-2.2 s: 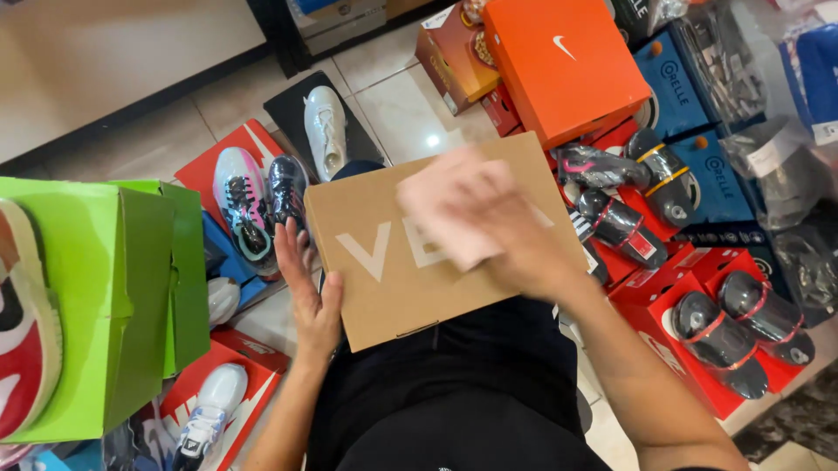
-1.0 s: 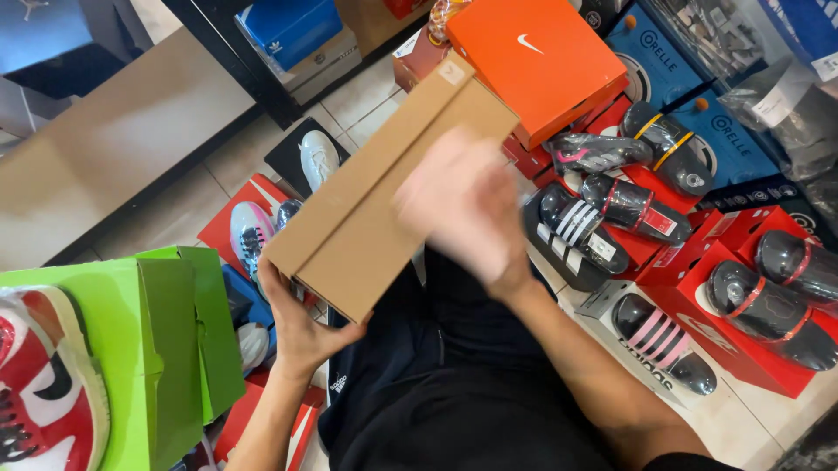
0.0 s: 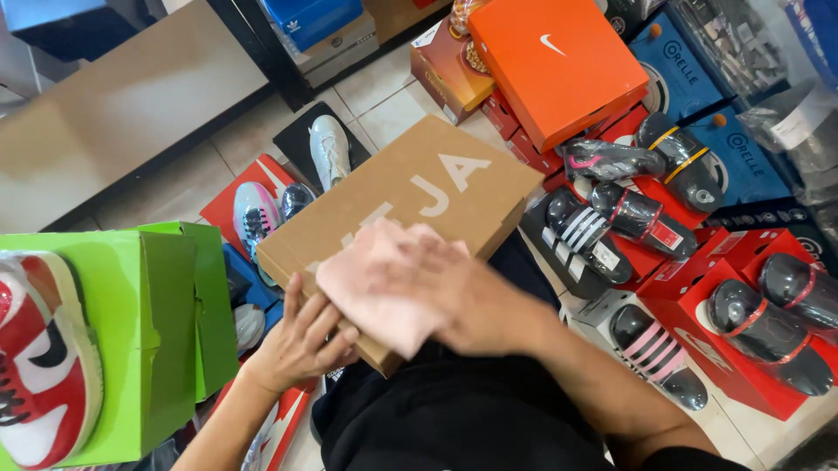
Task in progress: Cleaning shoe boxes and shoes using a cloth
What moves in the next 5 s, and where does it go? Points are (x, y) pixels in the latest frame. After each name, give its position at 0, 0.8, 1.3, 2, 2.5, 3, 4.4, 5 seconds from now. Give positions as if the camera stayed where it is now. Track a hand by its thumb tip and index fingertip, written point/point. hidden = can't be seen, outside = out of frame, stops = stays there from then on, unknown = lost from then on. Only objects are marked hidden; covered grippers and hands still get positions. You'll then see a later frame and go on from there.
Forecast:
brown Veja shoe box: (399, 229) (355, 140) (321, 152) (330, 217) (336, 216) (340, 216) (391, 250) (430, 238)
pink cloth: (382, 285) (424, 204) (367, 237) (375, 202) (328, 298) (346, 309) (533, 169) (472, 191)
left hand: (359, 335)/(356, 318) (296, 145)/(234, 49) (223, 152)/(199, 103) (234, 260)/(238, 261) (247, 267)/(241, 268) (263, 275)/(237, 272) (342, 353)/(266, 276) (342, 339)/(322, 286)
right hand: (436, 311)/(382, 277) (440, 238)/(411, 226) (388, 238)/(370, 214) (373, 240)/(359, 208) (323, 303)/(305, 289) (357, 310)/(333, 289) (525, 195)/(525, 152) (439, 228)/(457, 176)

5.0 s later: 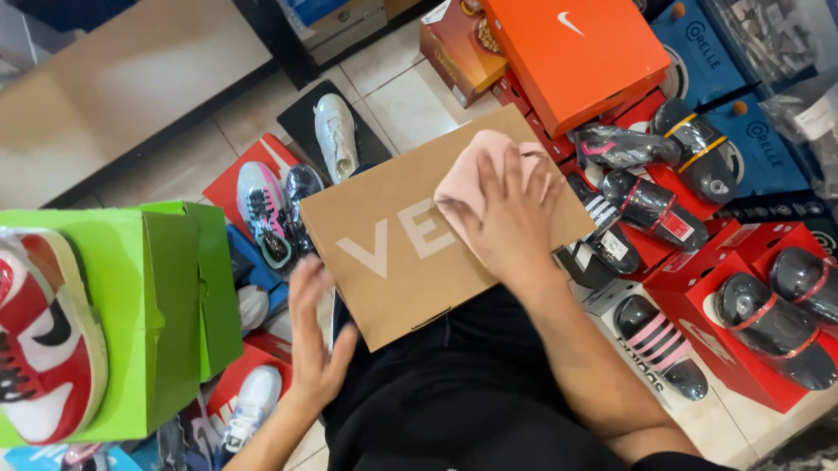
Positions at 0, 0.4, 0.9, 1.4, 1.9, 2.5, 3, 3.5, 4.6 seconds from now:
brown Veja shoe box: (443, 229) (452, 222) (452, 226) (412, 226) (210, 101) (188, 83) (196, 77) stops
orange Nike shoe box: (576, 44) (576, 44) (576, 44) (576, 44) (576, 44) (576, 44) (576, 44) (542, 61) (401, 231)
pink cloth: (487, 181) (434, 192) (413, 219) (547, 110) (449, 126) (515, 156) (663, 11) (628, 57) (422, 198)
left hand: (350, 331)/(329, 276) (346, 252)/(319, 238) (361, 261)/(334, 251) (318, 292)/(320, 268) (240, 173)/(260, 181) (204, 114)/(209, 122) (361, 100)/(369, 115) (502, 78)/(503, 90) (270, 194)/(293, 179)
right hand: (451, 218)/(471, 163) (434, 244)/(414, 183) (425, 268)/(391, 218) (553, 114)/(551, 96) (465, 96)/(443, 98) (532, 146)/(527, 146) (649, 30)/(660, 5) (610, 49)/(613, 63) (400, 247)/(387, 188)

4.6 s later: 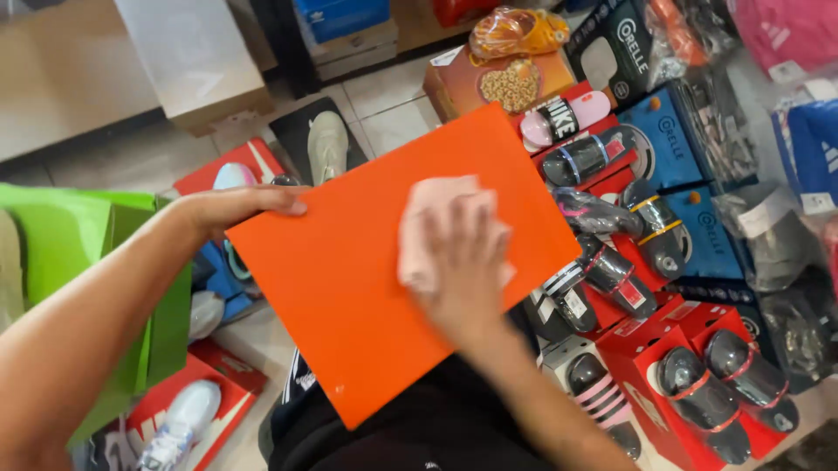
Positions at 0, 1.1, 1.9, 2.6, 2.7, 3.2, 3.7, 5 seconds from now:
orange Nike shoe box: (403, 262) (414, 258) (419, 226) (431, 257) (435, 256) (446, 250) (441, 260) (432, 242)
pink cloth: (445, 233) (444, 148) (504, 175) (394, 253) (478, 187) (398, 271) (361, 156) (562, 219)
left hand: (300, 207)/(315, 197) (287, 190)/(294, 201) (323, 274)/(317, 255) (333, 267)/(307, 217) (345, 275)/(321, 227) (354, 292)/(301, 247) (368, 304)/(301, 249) (361, 371)/(362, 355)
right hand: (415, 276)/(417, 218) (419, 189)/(422, 146) (478, 208)/(503, 165) (413, 288)/(395, 249) (464, 232)/(467, 192) (419, 319)/(394, 267) (349, 169)/(364, 161) (559, 252)/(568, 223)

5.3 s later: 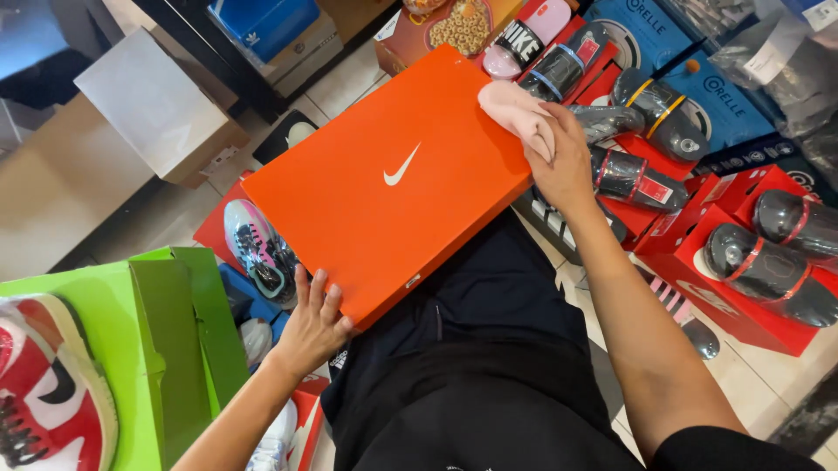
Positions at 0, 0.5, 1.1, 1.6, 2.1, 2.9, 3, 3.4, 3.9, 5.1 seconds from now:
orange Nike shoe box: (393, 186) (408, 181) (384, 142) (370, 145) (428, 224) (420, 199) (415, 202) (417, 170) (416, 195) (415, 219)
pink cloth: (517, 115) (493, 142) (398, 251) (367, 310) (690, 90) (573, 115) (592, 128) hidden hidden (369, 220)
left hand: (361, 322)/(358, 317) (399, 305)/(308, 229) (368, 292)/(222, 221) (367, 311)/(211, 253) (342, 358)/(319, 348) (309, 251)/(314, 248) (297, 259)/(310, 257) (275, 278)/(296, 271) (278, 307)/(299, 292) (306, 287)/(312, 265)
right hand: (522, 142)/(526, 118) (482, 178)/(484, 152) (411, 261)/(406, 218) (392, 246)/(355, 263) (649, 136)/(635, 109) (572, 132)/(570, 130) (604, 143)/(587, 137) (544, 161)/(523, 156) (533, 152)/(507, 149) (372, 272)/(358, 214)

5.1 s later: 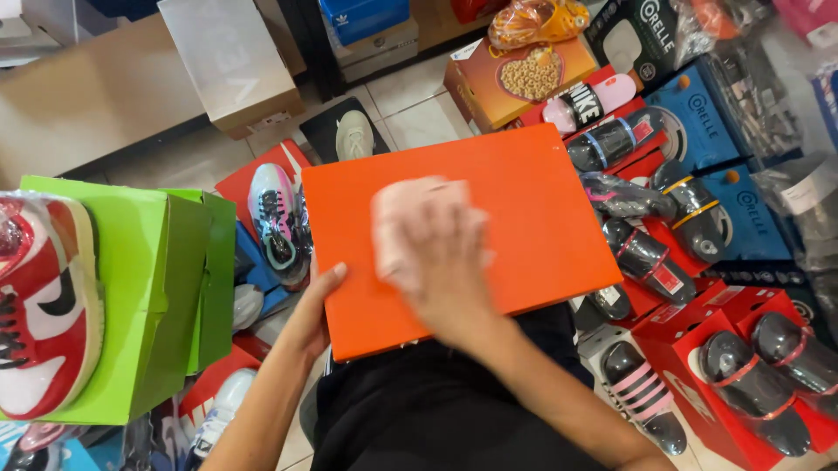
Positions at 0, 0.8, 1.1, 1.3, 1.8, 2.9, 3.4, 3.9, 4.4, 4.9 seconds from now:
orange Nike shoe box: (458, 238) (410, 235) (412, 233) (425, 238) (431, 239) (183, 95) (180, 56) (215, 77) (232, 44) (232, 44)
pink cloth: (422, 229) (350, 248) (513, 155) (429, 194) (527, 159) (497, 218) (487, 229) (545, 252) (537, 229) (489, 245)
left hand: (338, 277)/(342, 255) (341, 304)/(329, 273) (347, 300)/(327, 273) (348, 299)/(331, 272) (340, 291)/(326, 268) (237, 196)/(258, 182) (223, 95)/(232, 112) (227, 87)/(234, 112) (383, 232)/(364, 199) (446, 245)/(441, 197)
right hand: (408, 280)/(413, 221) (374, 303)/(345, 251) (487, 202)/(502, 158) (416, 239)/(420, 191) (499, 202)/(508, 160) (520, 224)/(507, 218) (517, 235)/(499, 225) (576, 269)/(556, 250) (556, 247)/(537, 229) (508, 262)/(493, 248)

